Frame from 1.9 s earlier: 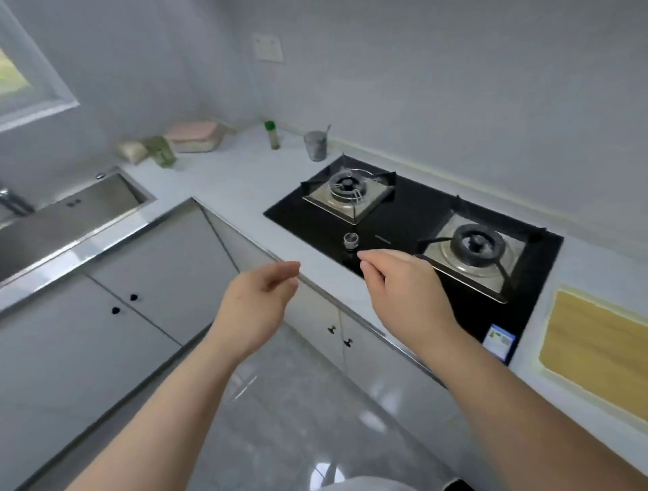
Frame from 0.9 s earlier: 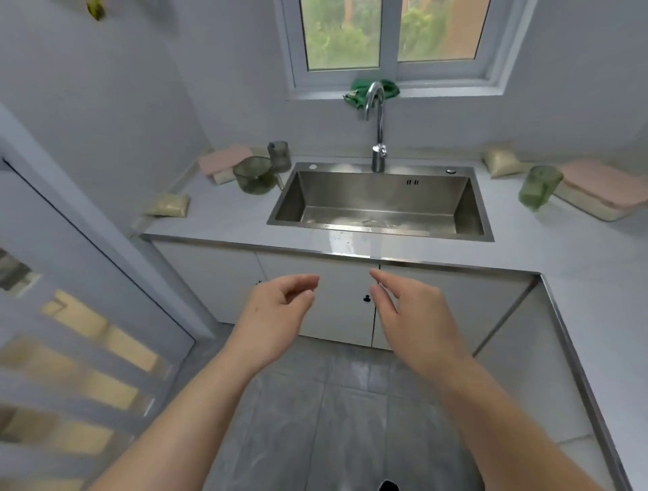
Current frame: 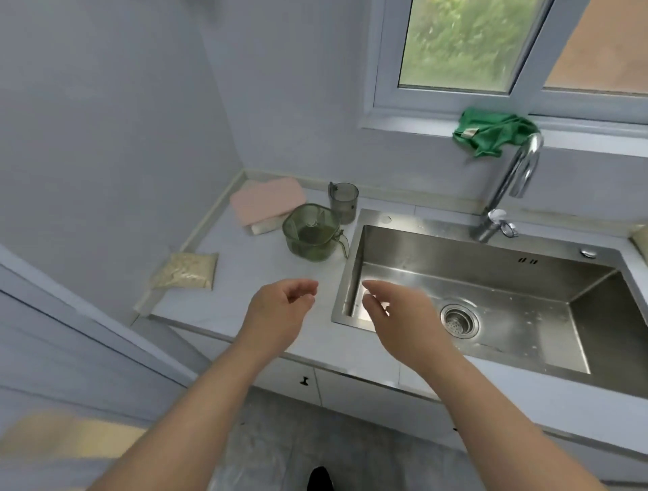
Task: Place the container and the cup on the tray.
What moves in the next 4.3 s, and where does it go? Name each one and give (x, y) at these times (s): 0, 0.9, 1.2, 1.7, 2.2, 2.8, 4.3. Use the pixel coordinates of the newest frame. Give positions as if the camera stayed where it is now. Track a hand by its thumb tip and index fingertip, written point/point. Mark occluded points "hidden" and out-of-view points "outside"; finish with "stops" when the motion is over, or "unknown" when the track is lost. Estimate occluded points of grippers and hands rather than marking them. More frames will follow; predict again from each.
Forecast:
green lidded container with handle: (312, 232) (312, 232) (312, 231) (320, 227) (356, 225) (447, 234) hidden
gray ribbed cup with handle: (343, 202) (343, 202) (343, 202) (343, 202) (343, 202) (392, 204) hidden
left hand: (309, 295)/(320, 284) (276, 227)/(284, 218) (266, 210)/(274, 205) (304, 168)/(310, 167) (336, 185)/(330, 192) (378, 176)/(368, 189) unknown
right hand: (370, 294)/(364, 288) (335, 216)/(345, 226) (325, 221)/(337, 244) (333, 211)/(338, 239) (373, 220)/(371, 250) (477, 250)/(451, 288) unknown

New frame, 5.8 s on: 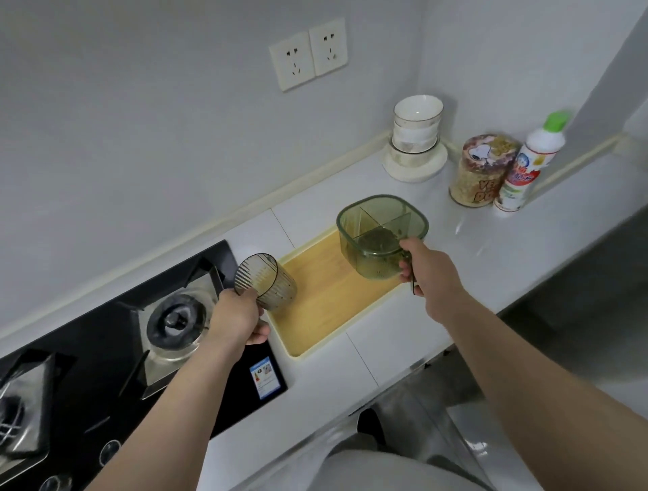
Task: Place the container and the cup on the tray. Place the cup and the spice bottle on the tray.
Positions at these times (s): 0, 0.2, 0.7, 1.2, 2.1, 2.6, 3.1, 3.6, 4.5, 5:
green lidded container with handle: (381, 236) (367, 226) (355, 229) (360, 232) (358, 220) (363, 230) stops
gray ribbed cup with handle: (265, 281) (272, 274) (276, 270) (285, 266) (282, 259) (263, 274) (257, 283) stops
left hand: (249, 290)/(257, 305) (257, 282)/(261, 291) (267, 276)/(266, 283) (272, 271)/(269, 273) (270, 257)/(265, 263) (246, 271)/(243, 278) (171, 343)/(175, 342) outside outside outside
right hand: (401, 243)/(399, 260) (390, 229)/(390, 246) (380, 207)/(386, 221) (376, 203)/(385, 211) (344, 255)/(334, 226) (321, 260)/(310, 236) (237, 308)/(218, 305) outside outside outside

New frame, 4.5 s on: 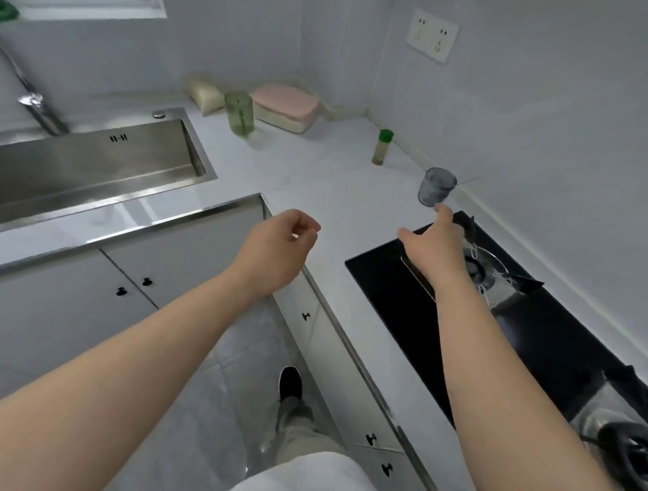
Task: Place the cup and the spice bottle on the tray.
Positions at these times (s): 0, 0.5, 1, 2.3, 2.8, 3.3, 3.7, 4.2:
gray textured cup with spoon: (436, 187) (436, 187) (433, 182) (360, 142) (377, 155) (431, 261) outside outside
spice bottle with green cap: (382, 147) (382, 147) (382, 147) (382, 147) (387, 147) (432, 197) (502, 403) outside
left hand: (311, 229)/(320, 230) (330, 169)/(337, 171) (321, 159)/(329, 162) (371, 136)/(391, 123) (383, 146)/(395, 139) (430, 192)/(449, 191) (505, 413)/(548, 432) outside
right hand: (403, 229)/(438, 205) (407, 178)/(451, 165) (413, 177)/(446, 181) (333, 136)/(380, 127) (351, 146)/(401, 143) (400, 232)/(458, 265) outside unknown

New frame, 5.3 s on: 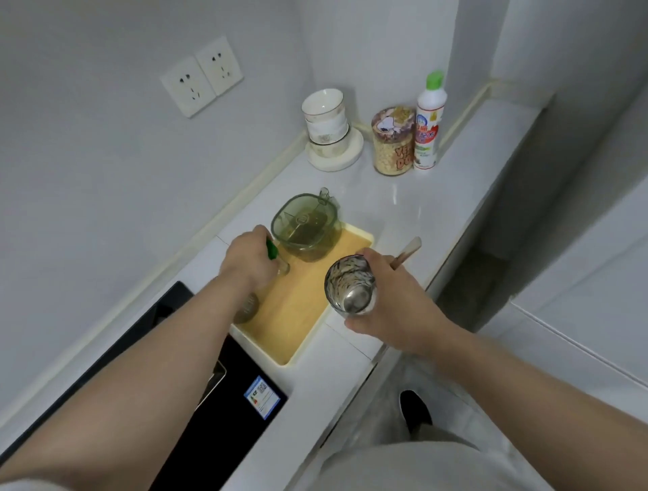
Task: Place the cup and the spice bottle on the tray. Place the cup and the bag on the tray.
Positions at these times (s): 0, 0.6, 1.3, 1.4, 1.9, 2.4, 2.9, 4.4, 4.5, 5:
gray textured cup with spoon: (351, 285) (344, 256) (387, 269) (393, 271) (385, 273) (274, 299) (271, 295) (246, 263) (246, 263) hidden
spice bottle with green cap: (275, 256) (263, 249) (358, 230) (359, 230) (350, 227) (350, 227) (350, 227) (350, 227) (350, 227) hidden
left hand: (281, 261)/(268, 245) (267, 251)/(255, 233) (354, 227)/(365, 207) (355, 226)/(366, 208) (350, 223)/(358, 185) (186, 296)/(181, 284) (199, 336)/(188, 327) (197, 331)/(184, 323) (188, 345)/(175, 339) outside
right hand: (344, 318)/(359, 247) (339, 283)/(348, 229) (378, 300)/(391, 244) (384, 302)/(397, 245) (376, 306)/(390, 243) (276, 327)/(272, 271) (276, 319)/(272, 269) (269, 291)/(247, 252) (255, 294)/(250, 280) outside

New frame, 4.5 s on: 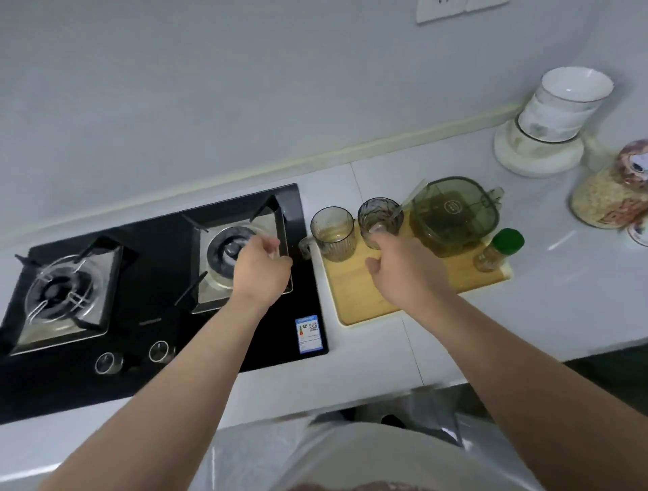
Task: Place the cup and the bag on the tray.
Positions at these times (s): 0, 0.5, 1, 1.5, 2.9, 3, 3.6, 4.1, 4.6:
left hand: (286, 257)/(278, 243) outside unknown
right hand: (371, 256)/(373, 238) (62, 470)/(87, 474) unknown

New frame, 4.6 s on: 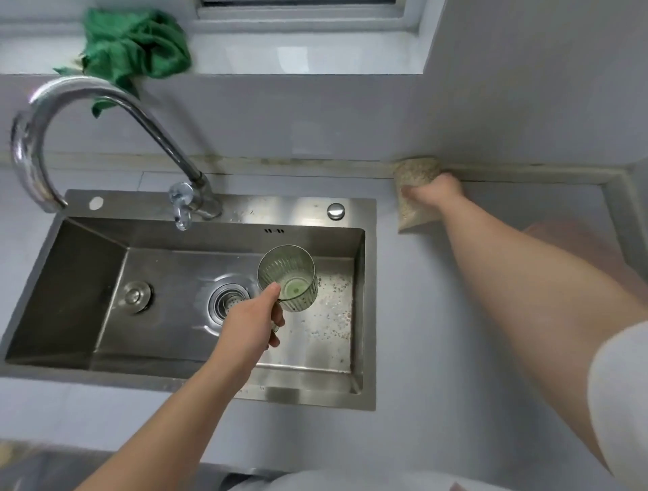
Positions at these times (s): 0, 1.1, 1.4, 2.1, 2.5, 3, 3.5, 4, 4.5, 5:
green ribbed cup with handle: (289, 277) (380, 396) outside hidden hidden hidden hidden hidden hidden hidden
clear bag of oats: (417, 192) outside outside hidden hidden hidden hidden hidden hidden hidden
left hand: (275, 285)/(278, 323) (358, 407)/(322, 444) outside unknown
right hand: (403, 187)/(423, 188) outside unknown

